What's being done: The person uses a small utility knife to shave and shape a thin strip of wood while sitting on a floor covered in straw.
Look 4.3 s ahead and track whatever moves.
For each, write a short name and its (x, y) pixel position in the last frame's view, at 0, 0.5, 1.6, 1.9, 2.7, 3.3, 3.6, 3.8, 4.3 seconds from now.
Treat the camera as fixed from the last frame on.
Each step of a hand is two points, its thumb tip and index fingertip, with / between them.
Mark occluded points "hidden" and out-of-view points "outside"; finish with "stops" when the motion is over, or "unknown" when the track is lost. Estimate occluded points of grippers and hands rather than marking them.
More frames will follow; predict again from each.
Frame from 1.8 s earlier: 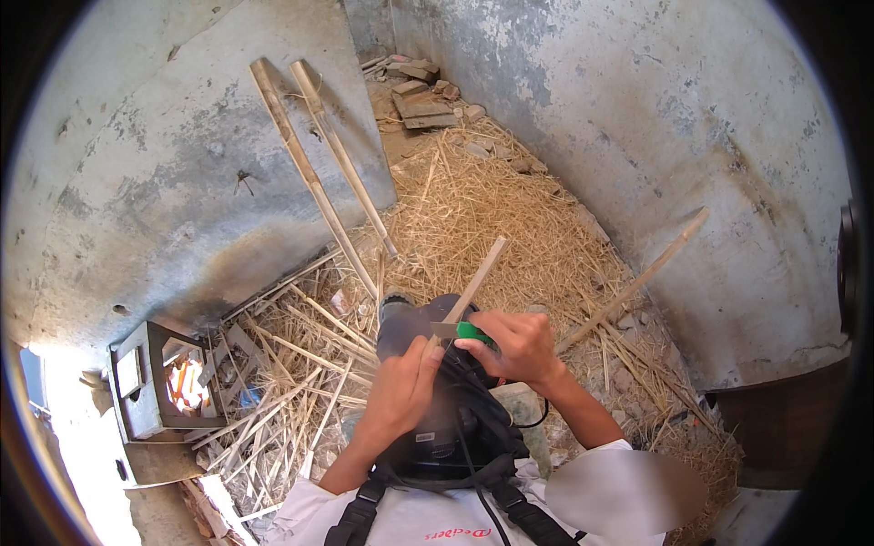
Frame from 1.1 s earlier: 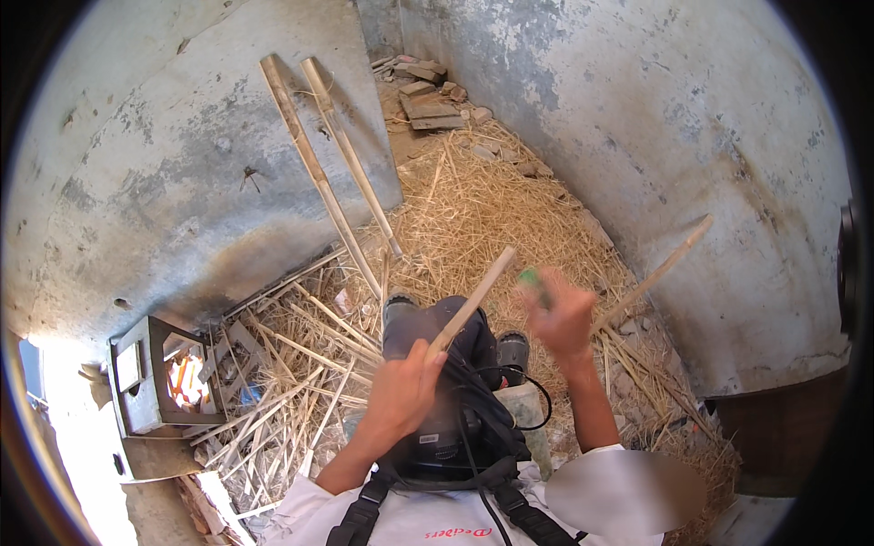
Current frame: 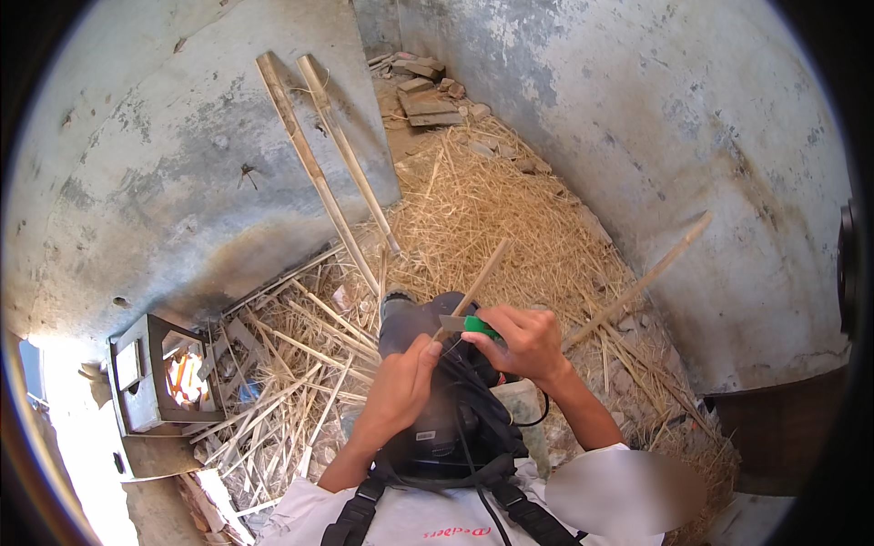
green utility knife: (472, 325) (609, 239) (588, 241) (600, 249) (530, 280) (468, 338) (467, 333) (577, 249) (465, 339)
flat bamboo strip: (464, 303) (460, 342) (451, 337) (435, 334) (460, 328) (460, 311) (457, 308) (457, 336) (458, 313)
left hand: (434, 342)/(431, 360) (424, 374)/(423, 396) (429, 372)/(415, 379) (413, 354)/(428, 380) (448, 359)/(446, 359) (442, 349)/(441, 351) (439, 346)/(432, 351) (437, 374)/(426, 378) (441, 353)/(431, 357)
right hand: (465, 339)/(480, 319) (595, 232)/(595, 240) (576, 246)/(577, 251) (593, 256)/(586, 252) (509, 289)/(509, 269) (460, 351)/(473, 330) (460, 344)/(473, 325) (554, 251)/(559, 251) (459, 351)/(472, 332)

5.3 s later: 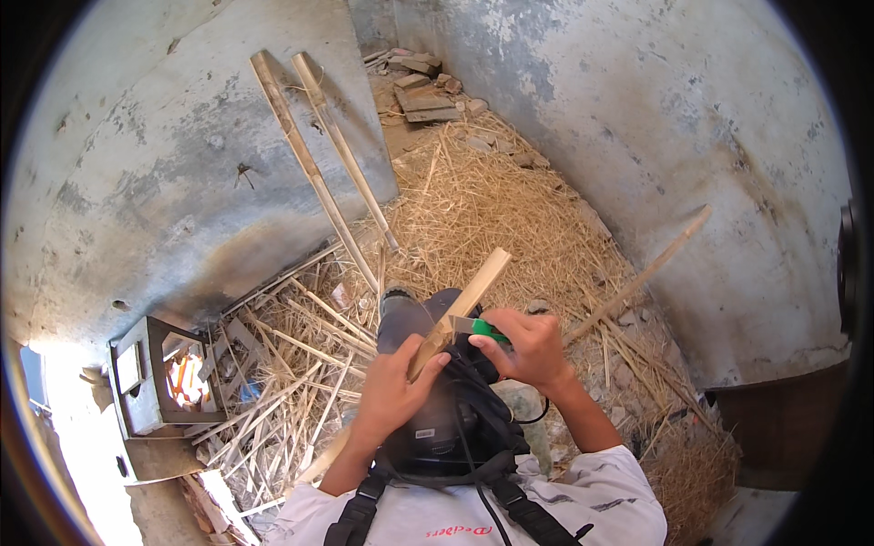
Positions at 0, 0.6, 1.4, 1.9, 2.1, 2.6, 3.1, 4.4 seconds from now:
green utility knife: (481, 328) (540, 265) (475, 330) (474, 324) (525, 272) (478, 327) (467, 327) (462, 321)
flat bamboo strip: (455, 315) (446, 328) (449, 311) (442, 311) (439, 327) (439, 320) (449, 310) (443, 304)
left hand: (446, 357)/(427, 355) (444, 366)/(418, 370) (445, 354)/(416, 358) (436, 353)/(411, 360) (435, 365)/(411, 371) (433, 359)/(420, 365) (439, 352)/(426, 362) (420, 349)/(421, 366)
right hand: (473, 338)/(487, 319) (530, 271)/(541, 269) (466, 343)/(480, 324) (464, 334)/(480, 317) (520, 272)/(532, 267) (467, 338)/(481, 319) (458, 336)/(473, 318) (454, 337)/(467, 314)

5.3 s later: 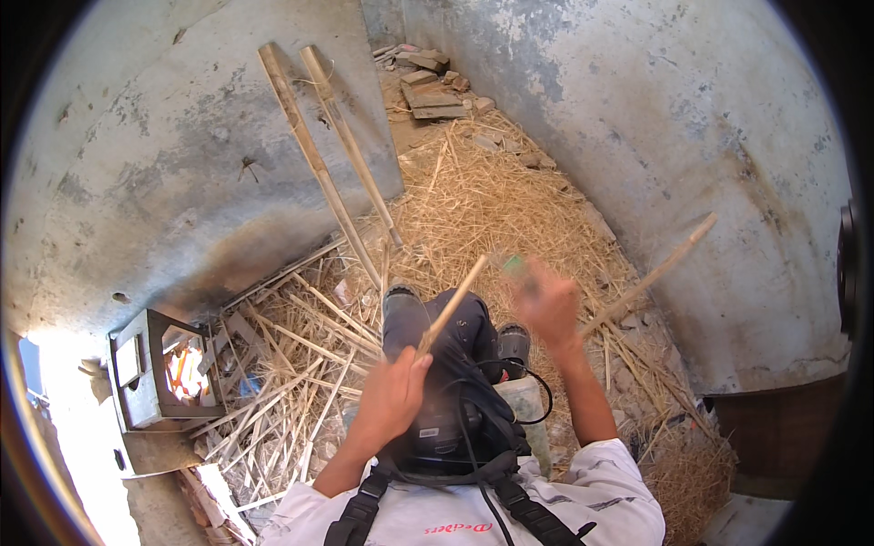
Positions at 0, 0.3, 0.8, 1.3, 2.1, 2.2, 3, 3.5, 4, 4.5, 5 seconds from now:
green utility knife: (516, 268) (545, 267) (467, 333) (526, 267) (470, 329) (471, 328) (598, 242) (481, 318) (471, 315) (585, 248) (516, 277)
flat bamboo strip: (442, 319) (425, 313) (452, 312) (444, 323) (455, 310) (456, 309) (436, 339) (466, 297) (464, 295) (422, 313) (448, 322)
left hand: (427, 361)/(418, 371) (412, 356)/(409, 370) (440, 355)/(426, 357) (433, 367)/(416, 368) (449, 356)/(425, 356) (450, 356)/(427, 358) (428, 381)/(417, 396) (440, 344)/(435, 365) (438, 344)/(432, 359) (405, 360)/(405, 375) (445, 365)/(423, 365)
right hand: (511, 279)/(523, 269) (539, 272)/(542, 269) (459, 345)/(474, 328) (518, 270)/(527, 266) (461, 343)/(474, 323) (462, 342)/(476, 323) (595, 246)/(590, 253) (472, 335)/(482, 313) (473, 316)/(483, 299) (578, 252)/(573, 256) (489, 289)/(488, 279)

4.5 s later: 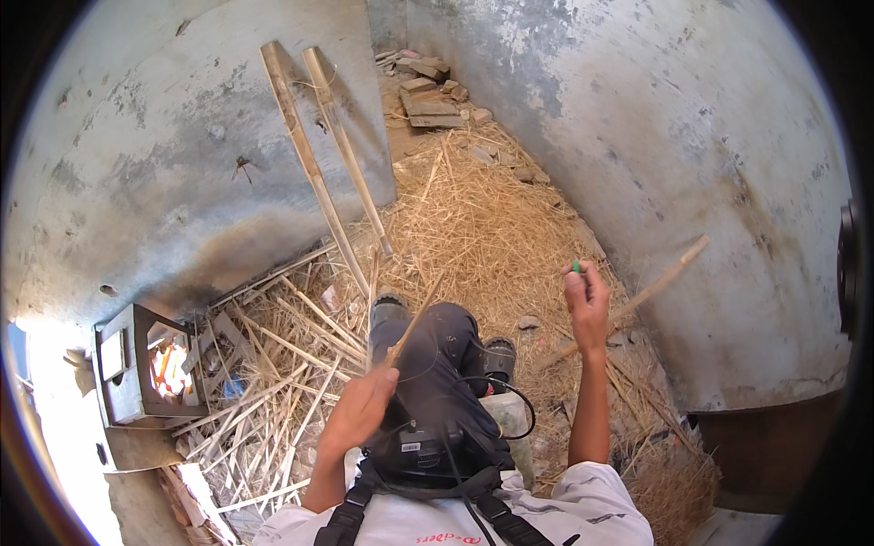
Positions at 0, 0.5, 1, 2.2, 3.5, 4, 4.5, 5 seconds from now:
green utility knife: (576, 269) (507, 296) (509, 291) (462, 339) (637, 309) (760, 394) (789, 437) (766, 364)
flat bamboo strip: (411, 328) (434, 336) (437, 334) (440, 315) (491, 311) (697, 312) (703, 384) (684, 386)
left hand: (393, 374)/(392, 388) (433, 381)/(411, 380) (427, 377)/(410, 381) (423, 370)/(413, 377) (476, 336)/(468, 302) (458, 329)/(451, 305) (457, 334)/(437, 321) (456, 334)/(436, 322)
right hand: (569, 273)/(564, 276) (480, 308)/(479, 297) (488, 300)/(486, 289) (455, 352)/(469, 329) (615, 283)/(609, 274) (767, 362)/(769, 352) (795, 407)/(797, 404) (764, 350)/(764, 352)

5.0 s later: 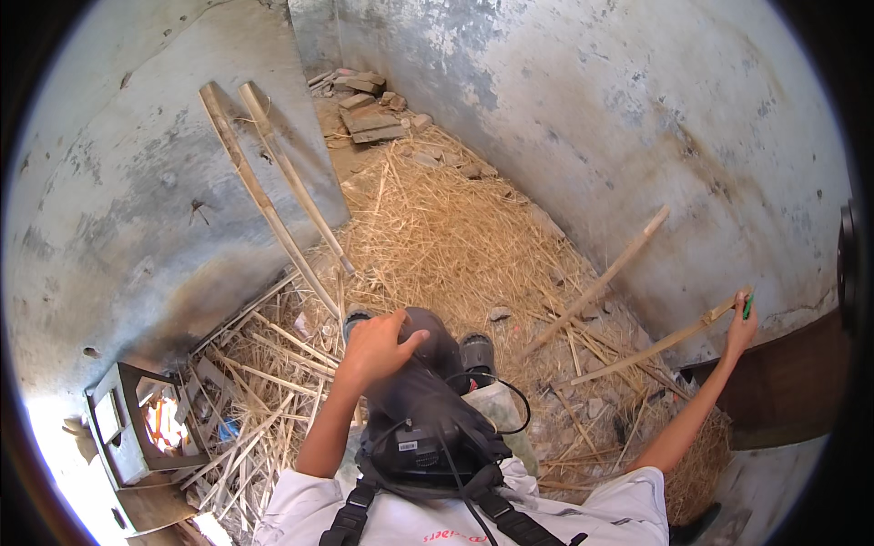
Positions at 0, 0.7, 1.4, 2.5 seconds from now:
green utility knife: (747, 307) (659, 339) (572, 417) (545, 371)
flat bamboo strip: (664, 344) (633, 313) stops
flat bamboo strip: (295, 182) (295, 182) (296, 172) (308, 124)
left hand: (426, 335)/(405, 328) (410, 316)/(392, 310) (304, 177)/(275, 174) (321, 111)/(320, 133)
right hand: (742, 294)/(743, 296) (651, 336)/(654, 339) (562, 415)/(569, 416) (538, 376)/(534, 370)

